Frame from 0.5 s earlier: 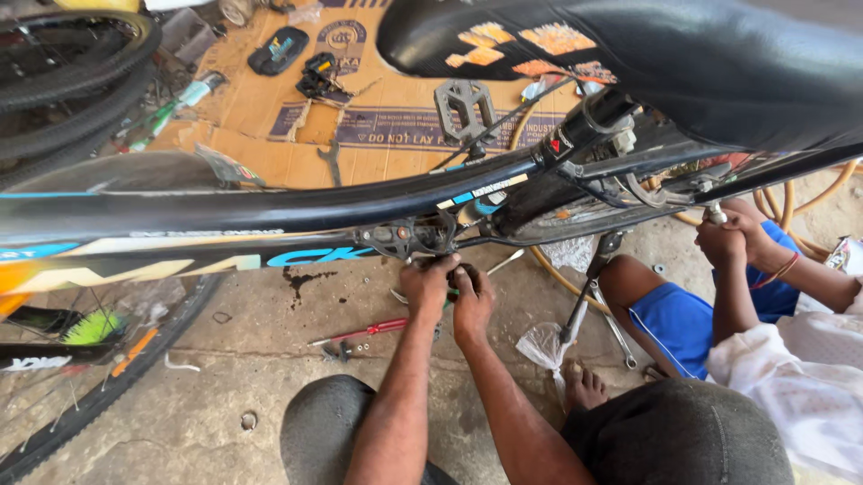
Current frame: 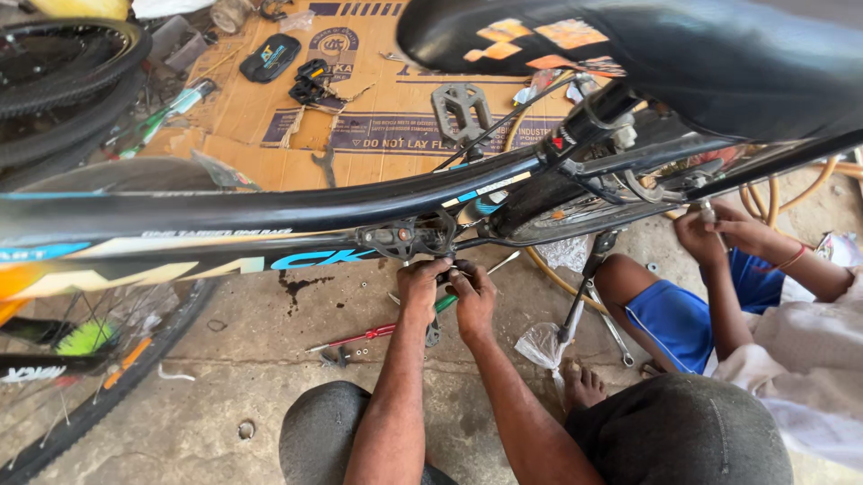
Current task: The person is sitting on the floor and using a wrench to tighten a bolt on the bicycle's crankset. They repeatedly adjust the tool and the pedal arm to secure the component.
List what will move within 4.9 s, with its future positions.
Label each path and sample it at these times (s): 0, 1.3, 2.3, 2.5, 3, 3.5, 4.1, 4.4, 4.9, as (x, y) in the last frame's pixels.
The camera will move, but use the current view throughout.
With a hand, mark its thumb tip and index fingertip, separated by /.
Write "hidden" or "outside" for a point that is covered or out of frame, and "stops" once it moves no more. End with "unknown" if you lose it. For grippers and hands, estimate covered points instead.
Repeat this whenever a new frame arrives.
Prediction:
black crank arm with pedal: (437, 299) (430, 314) (390, 314) (385, 317) (380, 322) (380, 322) (374, 326) (381, 318) (396, 303)
right hand: (458, 273)/(456, 264) (457, 263)/(450, 265) (461, 262)/(446, 258) (458, 264)/(447, 264) (464, 262)/(436, 260) (457, 270)/(449, 265) (463, 268)/(455, 265) (452, 265)/(458, 265) (489, 266)/(481, 269)

